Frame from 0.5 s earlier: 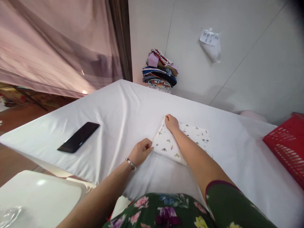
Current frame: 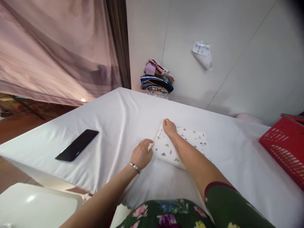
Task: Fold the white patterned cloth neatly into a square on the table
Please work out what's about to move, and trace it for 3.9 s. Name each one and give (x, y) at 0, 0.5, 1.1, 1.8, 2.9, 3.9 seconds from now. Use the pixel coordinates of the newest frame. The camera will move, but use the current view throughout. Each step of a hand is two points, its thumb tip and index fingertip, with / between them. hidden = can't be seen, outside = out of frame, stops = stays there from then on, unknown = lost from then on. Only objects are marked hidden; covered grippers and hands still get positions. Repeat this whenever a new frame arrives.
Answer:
white patterned cloth: (176, 149) (178, 150) (179, 150) (180, 143) (180, 144) (178, 148)
left hand: (151, 149)/(154, 144) (168, 145)/(163, 135) (168, 145)/(163, 134) unknown
right hand: (164, 123)/(163, 121) (165, 122)/(164, 123) (158, 128)/(159, 123) (189, 135)/(193, 129) (190, 147)/(193, 138) (163, 129)/(167, 123)

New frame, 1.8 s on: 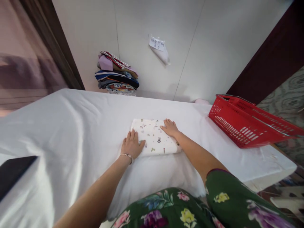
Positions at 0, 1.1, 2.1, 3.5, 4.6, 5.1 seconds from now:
right hand: (161, 126)/(164, 120) (163, 137)/(164, 128) (135, 128)/(138, 121) (170, 153)/(169, 141) (179, 141)/(182, 135) (182, 142)/(184, 135)

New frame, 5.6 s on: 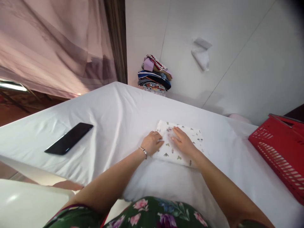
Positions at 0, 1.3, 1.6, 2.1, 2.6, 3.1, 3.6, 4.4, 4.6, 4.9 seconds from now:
left hand: (163, 141)/(162, 141) (163, 142)/(162, 143) (163, 141)/(162, 142) (162, 141)/(162, 142) (160, 138)/(160, 138) (160, 139)/(160, 138) (160, 138)/(160, 138) (164, 141)/(163, 135) stops
right hand: (173, 137)/(172, 129) (163, 122)/(164, 122) (161, 123)/(162, 123) (162, 123)/(161, 122) (162, 122)/(161, 120) (161, 123)/(160, 124) (162, 122)/(160, 122) (172, 129)/(171, 124) (172, 131)/(173, 124) (182, 130)/(184, 124)

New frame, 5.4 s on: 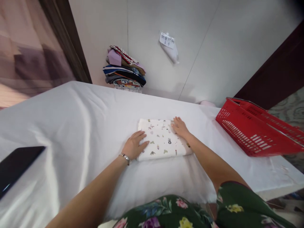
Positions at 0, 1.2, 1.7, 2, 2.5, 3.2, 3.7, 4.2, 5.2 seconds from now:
white patterned cloth: (161, 139) (170, 136) (170, 137) (172, 137) (171, 136) (170, 138) (167, 140) stops
left hand: (147, 142)/(146, 136) (148, 140)/(143, 136) (153, 148)/(147, 144) (156, 149)/(153, 146) (147, 124)/(142, 124) (149, 128)/(145, 124) (156, 123)/(150, 126) (157, 121)/(150, 125) (159, 122)/(155, 121)
right hand: (172, 125)/(173, 119) (189, 133)/(189, 128) (189, 134)/(190, 128) (190, 133)/(191, 128) (176, 147)/(173, 140) (170, 165)/(164, 152) (190, 133)/(191, 128) (190, 134)/(191, 127) (167, 122)/(158, 118)

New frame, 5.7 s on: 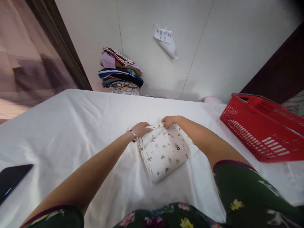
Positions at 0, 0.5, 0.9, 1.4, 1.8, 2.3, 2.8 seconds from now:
white patterned cloth: (164, 149) (166, 148) (163, 112) (150, 137) (151, 138) (151, 139) (153, 140)
right hand: (168, 128)/(164, 127) (174, 127)/(169, 124) (187, 102)/(183, 100) (171, 148)/(166, 146) (175, 149)/(171, 147) (179, 147)/(175, 147) (173, 133)/(174, 136)

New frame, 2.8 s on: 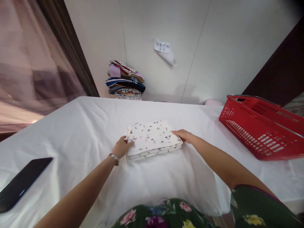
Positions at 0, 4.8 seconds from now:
right hand: (171, 132)/(173, 135) (254, 110)/(250, 106)

